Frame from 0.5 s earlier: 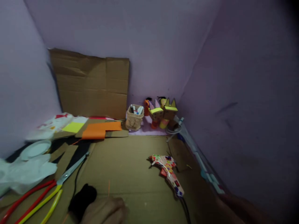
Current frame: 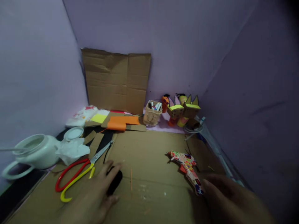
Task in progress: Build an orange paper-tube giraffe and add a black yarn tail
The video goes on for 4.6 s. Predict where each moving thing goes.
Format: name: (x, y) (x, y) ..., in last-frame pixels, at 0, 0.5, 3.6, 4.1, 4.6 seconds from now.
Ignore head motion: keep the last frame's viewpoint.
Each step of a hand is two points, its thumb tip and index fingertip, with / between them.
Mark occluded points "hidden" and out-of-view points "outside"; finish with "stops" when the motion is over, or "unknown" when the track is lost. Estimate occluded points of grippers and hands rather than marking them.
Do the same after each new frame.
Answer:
black yarn bundle: (114, 180) (153, 176) hidden (225, 131) (208, 119)
left hand: (112, 191)/(121, 166) (165, 183)/(163, 161) unknown

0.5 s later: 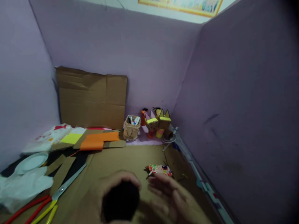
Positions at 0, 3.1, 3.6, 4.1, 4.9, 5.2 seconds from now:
black yarn bundle: (121, 201) hidden (189, 139) (176, 130) hidden hidden
colorful patterned glue gun: (161, 171) (161, 171) (161, 171) (161, 171) (160, 175) (175, 161)

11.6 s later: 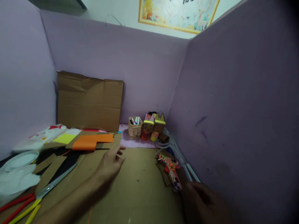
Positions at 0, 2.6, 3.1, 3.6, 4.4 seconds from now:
orange paper sheet: (89, 142) (52, 135) (69, 131) stops
cardboard piece printed J01: (103, 145) (103, 145) (98, 142) (94, 141) (128, 142)
right hand: (190, 185)/(188, 186) (48, 133)/(49, 133) (108, 142)/(116, 137) (110, 137)/(111, 138) (145, 161)/(144, 153)

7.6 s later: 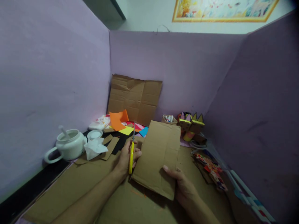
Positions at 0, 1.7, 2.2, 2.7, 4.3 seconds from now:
cardboard piece printed J01: (158, 159) (194, 143) (216, 140) (204, 141) (163, 161)
red and yellow scissors: (133, 144) (146, 155) hidden hidden hidden
left hand: (143, 151)/(137, 143) (153, 161)/(150, 153) unknown
right hand: (164, 167)/(160, 161) (195, 151)/(196, 146) (217, 150)/(215, 142) (203, 153)/(201, 145) (173, 170)/(167, 159)

